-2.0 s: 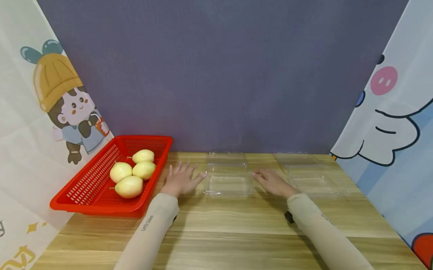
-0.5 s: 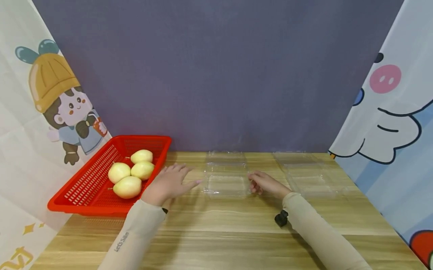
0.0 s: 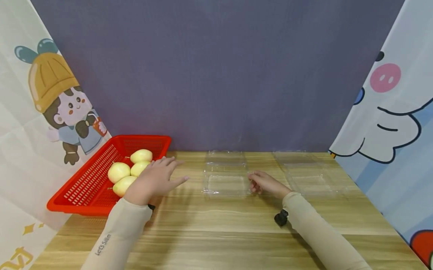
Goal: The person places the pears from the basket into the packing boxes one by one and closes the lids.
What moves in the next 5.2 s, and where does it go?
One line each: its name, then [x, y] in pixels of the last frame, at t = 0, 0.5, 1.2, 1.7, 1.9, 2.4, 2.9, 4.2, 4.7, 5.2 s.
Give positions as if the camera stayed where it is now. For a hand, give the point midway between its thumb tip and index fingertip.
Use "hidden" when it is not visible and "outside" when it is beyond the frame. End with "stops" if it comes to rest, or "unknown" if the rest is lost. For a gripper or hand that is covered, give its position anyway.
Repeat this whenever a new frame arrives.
left hand: [185, 171] [163, 164] [140, 166] [134, 178] [133, 181] [130, 185] [129, 186] [135, 188] [134, 187] [132, 182]

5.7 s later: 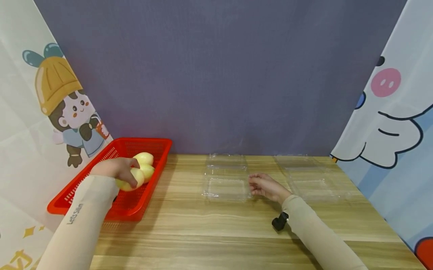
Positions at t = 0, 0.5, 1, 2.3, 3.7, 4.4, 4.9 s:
pale yellow pear: [131, 178] [136, 172] [145, 167] [180, 162] [218, 174] [228, 174] [233, 176]
left hand: [135, 180] [141, 172] [150, 169] [183, 164] [223, 171] [233, 171] [237, 172]

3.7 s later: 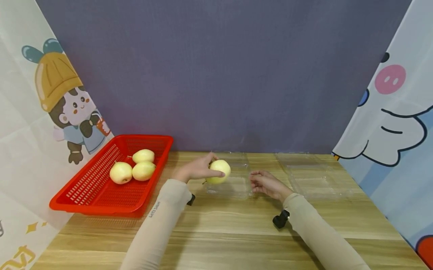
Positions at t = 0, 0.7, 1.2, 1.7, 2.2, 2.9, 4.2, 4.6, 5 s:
pale yellow pear: [218, 172] [229, 171] [234, 174] [236, 177] stops
left hand: [223, 169] [233, 168] [238, 169] [239, 173] [240, 175] [241, 175] [238, 170] [236, 169] [232, 166]

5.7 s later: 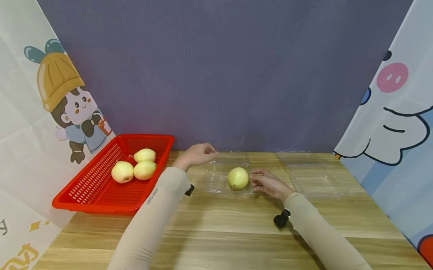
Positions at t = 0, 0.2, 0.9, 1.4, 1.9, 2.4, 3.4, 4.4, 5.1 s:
left hand: [218, 154] [212, 151] [185, 144] [167, 144] [155, 149] [154, 156] [151, 168] stops

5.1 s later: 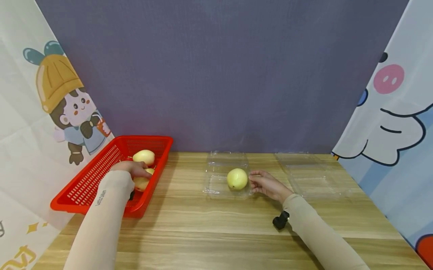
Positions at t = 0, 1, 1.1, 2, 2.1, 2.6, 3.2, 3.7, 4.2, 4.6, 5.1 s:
pale yellow pear: [143, 178] [142, 174] [142, 173] [147, 162] [148, 162] [154, 159] [164, 161] [174, 163] [186, 166] [197, 167] [209, 168]
left hand: [149, 172] [149, 170] [149, 168] [154, 158] [155, 157] [160, 155] [171, 158] [181, 161] [193, 163] [203, 165] [215, 166]

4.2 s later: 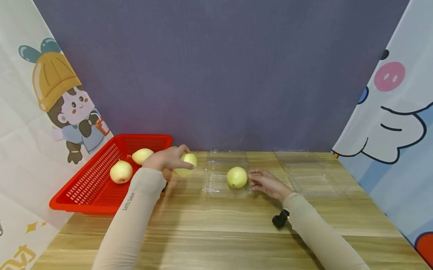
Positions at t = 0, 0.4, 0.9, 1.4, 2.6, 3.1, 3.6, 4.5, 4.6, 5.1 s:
pale yellow pear: [185, 164] [196, 166] [208, 167] [214, 169] [218, 173] [218, 174] [219, 175] stops
left hand: [192, 162] [202, 164] [214, 164] [221, 168] [226, 171] [226, 171] [226, 171] [225, 176] [225, 175] [221, 164]

